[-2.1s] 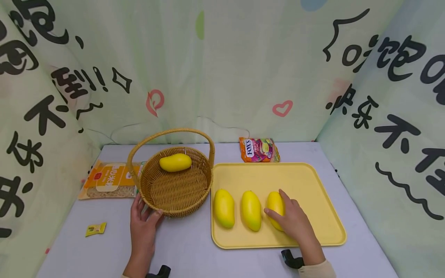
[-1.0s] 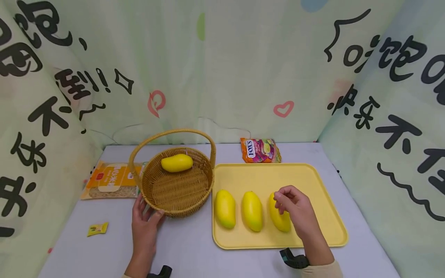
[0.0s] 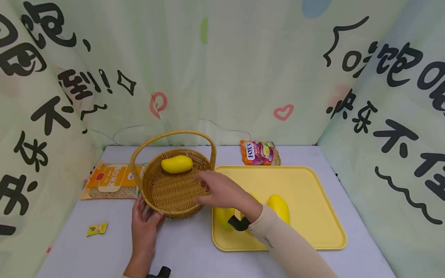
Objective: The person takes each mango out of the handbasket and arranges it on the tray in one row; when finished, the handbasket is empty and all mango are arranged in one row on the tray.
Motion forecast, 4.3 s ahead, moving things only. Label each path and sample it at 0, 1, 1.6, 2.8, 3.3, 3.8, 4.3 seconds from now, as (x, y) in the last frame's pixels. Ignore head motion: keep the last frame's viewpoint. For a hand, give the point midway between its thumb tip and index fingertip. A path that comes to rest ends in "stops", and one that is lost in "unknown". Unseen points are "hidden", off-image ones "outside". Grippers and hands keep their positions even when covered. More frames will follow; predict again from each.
yellow mango: (177, 164) (177, 164) (174, 166) (177, 176) (179, 182) (180, 182) (178, 179)
right hand: (201, 189) (179, 173) (181, 171) (181, 179) (185, 182) (181, 183) (179, 180)

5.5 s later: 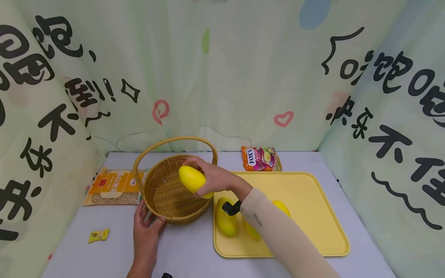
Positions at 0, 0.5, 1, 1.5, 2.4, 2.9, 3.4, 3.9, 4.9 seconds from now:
yellow mango: (195, 181) (219, 186) (258, 192) (291, 204) (312, 216) (307, 217) (306, 217) stops
right hand: (196, 179) (220, 184) (258, 188) (290, 197) (312, 207) (307, 209) (305, 210) stops

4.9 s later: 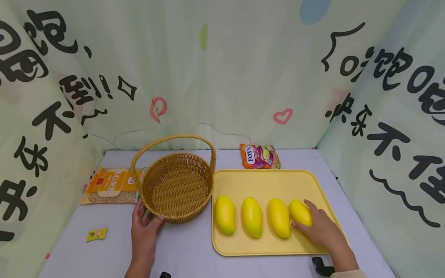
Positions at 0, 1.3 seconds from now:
right hand: (303, 210) (286, 202)

